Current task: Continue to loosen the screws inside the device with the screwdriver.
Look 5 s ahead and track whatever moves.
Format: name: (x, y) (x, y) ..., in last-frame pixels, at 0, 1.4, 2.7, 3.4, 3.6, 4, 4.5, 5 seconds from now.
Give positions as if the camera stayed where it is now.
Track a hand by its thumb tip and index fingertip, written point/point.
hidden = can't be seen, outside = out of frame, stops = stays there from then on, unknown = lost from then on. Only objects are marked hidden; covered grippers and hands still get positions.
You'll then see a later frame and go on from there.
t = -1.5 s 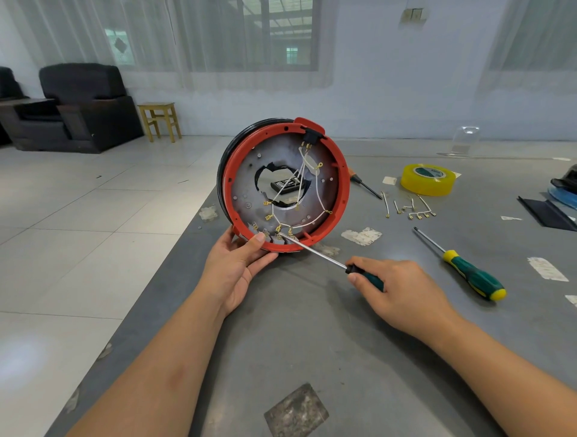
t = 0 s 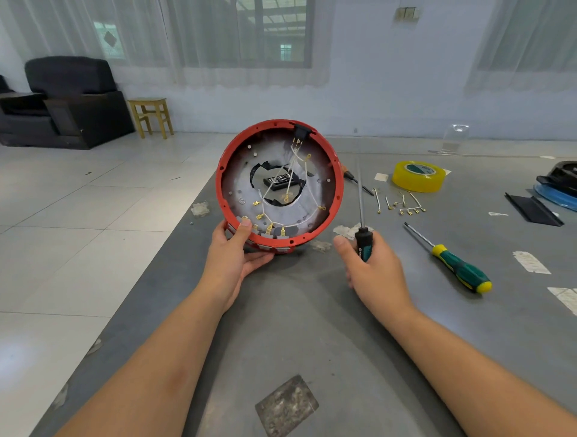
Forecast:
round red and black appliance base: (279, 185) (300, 196) (306, 194) (312, 186) (308, 186) (304, 185) (296, 191) (296, 192)
teal and black screwdriver: (363, 232) (368, 225) (372, 221) (377, 221) (375, 220) (371, 219) stops
white wires with brass terminals: (290, 189) (307, 200) (312, 197) (317, 193) (314, 193) (310, 193) (303, 199) (304, 201)
left hand: (248, 219)/(245, 217) (301, 257)/(284, 249) (290, 253)/(278, 217) (301, 240)/(306, 252) (301, 243)/(306, 255) (297, 241)/(304, 255) (286, 241)/(295, 269) (289, 253)/(286, 245)
right hand: (338, 238)/(349, 250) (335, 228)/(339, 226) (341, 222)/(344, 223) (345, 221)/(346, 224) (343, 223)/(343, 224) (339, 228)/(340, 225) (333, 234)/(339, 227) (334, 236)/(340, 226)

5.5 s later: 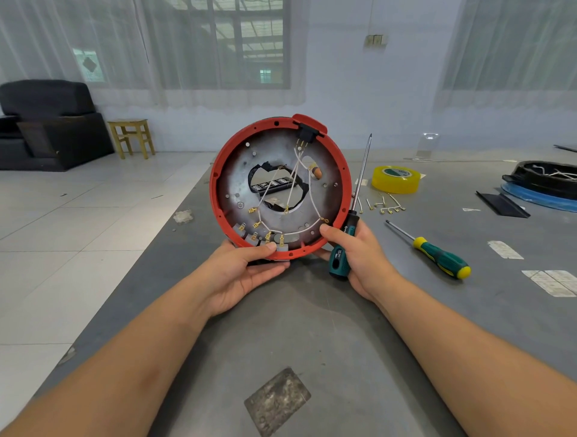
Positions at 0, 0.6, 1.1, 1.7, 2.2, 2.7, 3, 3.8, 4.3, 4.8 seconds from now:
round red and black appliance base: (280, 187) (278, 188) (275, 189) (270, 188) (257, 186) (259, 187) (260, 187) (257, 185) (251, 182) (250, 182)
teal and black screwdriver: (352, 214) (350, 213) (348, 214) (346, 216) (348, 244) (343, 261) (343, 262) (336, 264) stops
white wires with brass terminals: (288, 196) (288, 195) (285, 195) (280, 195) (271, 196) (272, 198) (273, 201) (269, 199) stops
left hand: (277, 251)/(278, 242) (279, 253)/(285, 253) (276, 256)/(282, 256) (272, 254)/(276, 251) (260, 252)/(249, 233) (254, 252)/(250, 238) (256, 253)/(248, 235) (258, 254)/(254, 237) (256, 251)/(244, 231) (255, 252)/(245, 233)
right hand: (320, 229)/(322, 220) (319, 228)/(320, 219) (316, 230)/(318, 220) (320, 221)/(320, 220) (347, 256)/(343, 241) (354, 270)/(348, 256) (354, 265)/(344, 257) (345, 269)/(342, 265) (338, 274)/(340, 272) (341, 268)/(340, 267)

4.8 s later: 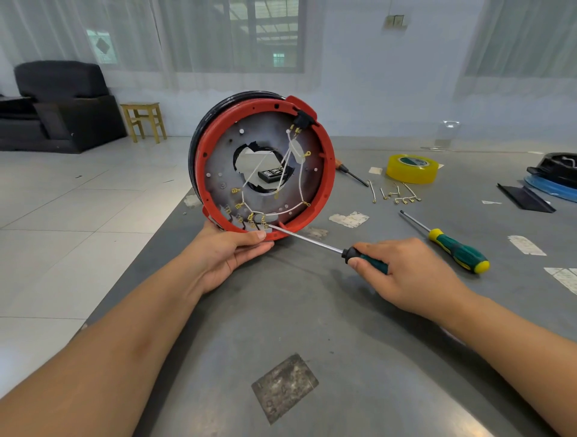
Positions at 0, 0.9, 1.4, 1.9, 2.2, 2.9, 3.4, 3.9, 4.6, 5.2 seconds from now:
teal and black screwdriver: (344, 253) (328, 251) (347, 252) (347, 255) (342, 257) (342, 252) (350, 253) stops
right hand: (354, 257)/(352, 256) (338, 256)/(335, 254) (357, 254)/(350, 252) (356, 263)/(356, 257) (349, 267)/(349, 255) (351, 256)/(346, 253) (361, 256)/(350, 250) (364, 261)/(357, 251) (363, 260)/(364, 247) (360, 258)/(354, 246)

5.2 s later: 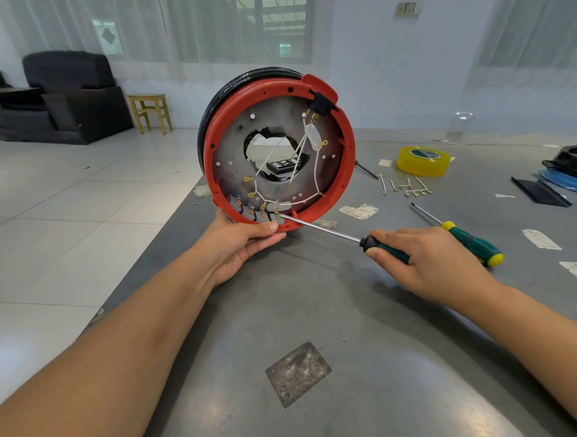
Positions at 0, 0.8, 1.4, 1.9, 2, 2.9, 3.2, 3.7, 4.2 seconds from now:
round red and black appliance base: (277, 150) (269, 147) (260, 144) (280, 151) (281, 152) (274, 149) (279, 151) (288, 156) (282, 154)
teal and black screwdriver: (361, 241) (353, 247) (349, 241) (365, 237) (366, 237) (361, 237) (369, 237) stops
white wires with brass terminals: (289, 170) (285, 167) (278, 161) (289, 175) (289, 176) (285, 170) (289, 175) (295, 183) (291, 180)
left hand: (277, 228)/(265, 204) (276, 225)/(263, 205) (273, 222)/(264, 204) (275, 231)/(275, 218) (274, 234)/(276, 221) (273, 230)/(275, 220) (273, 235)/(277, 223) stops
right hand: (374, 249)/(366, 237) (362, 255)/(359, 249) (358, 247)/(357, 242) (378, 243)/(371, 235) (379, 243)/(372, 235) (373, 243)/(367, 235) (381, 242)/(377, 237) (381, 243)/(375, 234) (381, 243)/(374, 231)

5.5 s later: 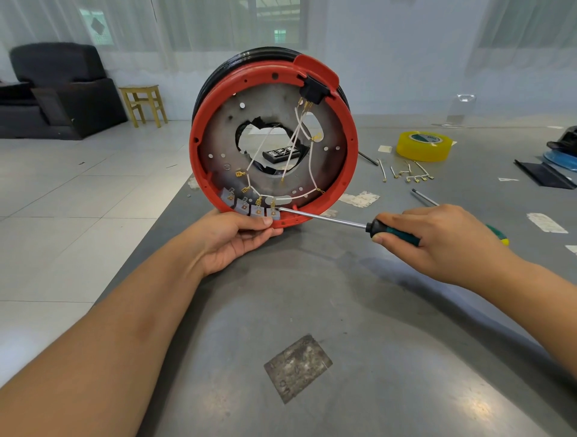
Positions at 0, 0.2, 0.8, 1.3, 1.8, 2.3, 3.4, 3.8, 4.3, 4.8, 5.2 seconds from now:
round red and black appliance base: (274, 138) (273, 137) (273, 135) (274, 135) (266, 135) (271, 135) (269, 141) (269, 143) (264, 144) (266, 146) (274, 143)
teal and black screwdriver: (367, 227) (366, 227) (366, 229) (364, 232) (363, 234) (361, 232) (357, 229) (358, 228) (399, 199) (409, 207) (405, 212)
left hand: (271, 225)/(273, 215) (270, 223)/(273, 214) (270, 221)/(271, 212) (269, 220)/(268, 208) (266, 222)/(269, 212) (268, 225)/(270, 212) (271, 219)/(263, 204) (272, 219)/(261, 203) (269, 217)/(254, 197) (269, 213)/(253, 198) (276, 211)/(252, 195)
right hand: (382, 234)/(375, 222) (378, 233)/(373, 223) (379, 234)/(373, 224) (378, 238)/(369, 224) (377, 239)/(367, 229) (374, 239)/(360, 224) (369, 242)/(367, 227) (369, 243)/(366, 224) (412, 216)/(409, 197) (413, 216)/(426, 224) (400, 217)/(420, 210)

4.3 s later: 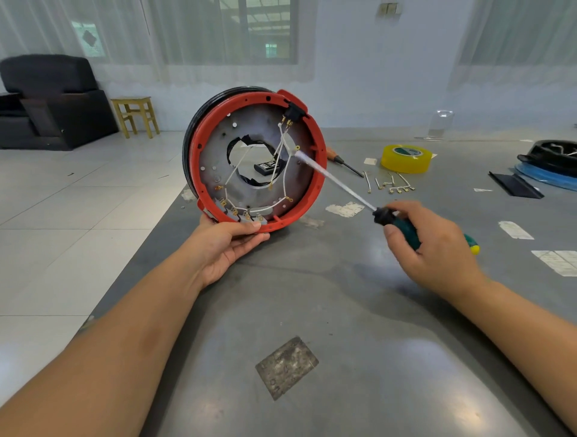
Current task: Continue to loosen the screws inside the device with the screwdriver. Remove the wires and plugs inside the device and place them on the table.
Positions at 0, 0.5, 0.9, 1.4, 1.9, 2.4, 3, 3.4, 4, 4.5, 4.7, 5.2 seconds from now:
round red and black appliance base: (255, 159) (257, 161) (264, 159) (270, 151) (277, 176) (276, 240) (254, 203) (279, 197) (277, 244) (279, 244) (278, 245) (274, 245)
teal and black screwdriver: (375, 211) (388, 217) (385, 221) stops
white wires with brass terminals: (268, 174) (269, 175) (274, 173) (275, 157) (281, 165) (281, 219) (258, 184) (282, 184) (277, 226) (282, 215) (282, 208) (285, 211)
left hand: (260, 228)/(246, 209) (260, 224)/(244, 209) (267, 222)/(243, 207) (282, 209)/(289, 214) (204, 171)/(228, 187) (221, 184)/(242, 199) (204, 187)/(212, 191) (225, 179)/(242, 194) (224, 212)/(233, 196) (259, 206)/(258, 218) (256, 211)/(258, 217) (264, 230)/(266, 215)
right hand: (390, 226)/(387, 208) (393, 225)/(406, 233) (382, 226)/(400, 220) (291, 202)/(299, 195) (331, 189)/(324, 189) (329, 188)/(325, 202) (309, 190)/(314, 206) (329, 198)/(324, 198) (327, 206)/(327, 223) (334, 195)/(326, 206) (334, 198)/(327, 204) (325, 192)/(324, 191)

